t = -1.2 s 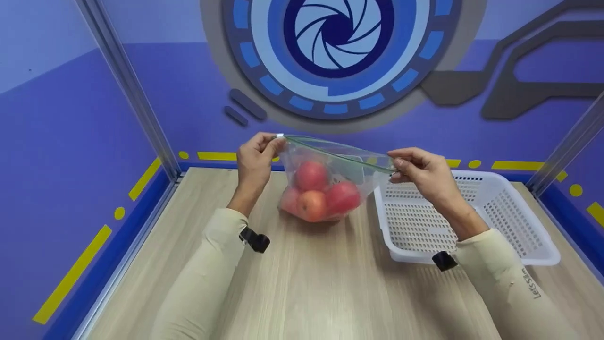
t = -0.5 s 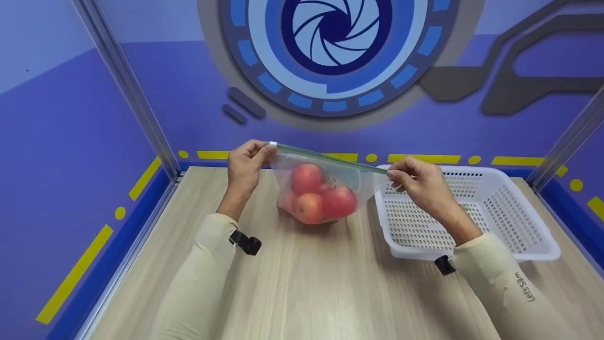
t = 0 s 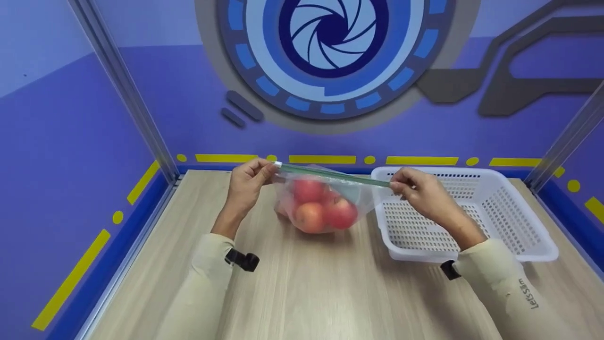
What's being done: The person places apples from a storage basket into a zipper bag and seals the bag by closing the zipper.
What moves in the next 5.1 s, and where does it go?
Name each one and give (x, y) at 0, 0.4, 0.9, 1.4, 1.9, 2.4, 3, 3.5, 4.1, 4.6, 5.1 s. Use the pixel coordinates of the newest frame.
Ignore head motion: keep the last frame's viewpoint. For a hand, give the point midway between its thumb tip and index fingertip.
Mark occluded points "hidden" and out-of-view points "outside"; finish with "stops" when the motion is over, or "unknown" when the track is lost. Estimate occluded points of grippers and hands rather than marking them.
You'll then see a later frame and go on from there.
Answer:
clear zipper bag of apples: (321, 198) (322, 203) (322, 210) (320, 204) (316, 205) (315, 197) (321, 163) (324, 154) (321, 184) (321, 206) (319, 215)
left hand: (280, 172) (292, 179) (301, 186) (278, 179) (262, 182) (263, 170) (274, 117) (279, 107) (272, 155) (269, 213) (282, 231)
right hand: (394, 189) (339, 181) (305, 186) (343, 189) (374, 188) (378, 171) (385, 118) (391, 114) (390, 166) (393, 227) (383, 250)

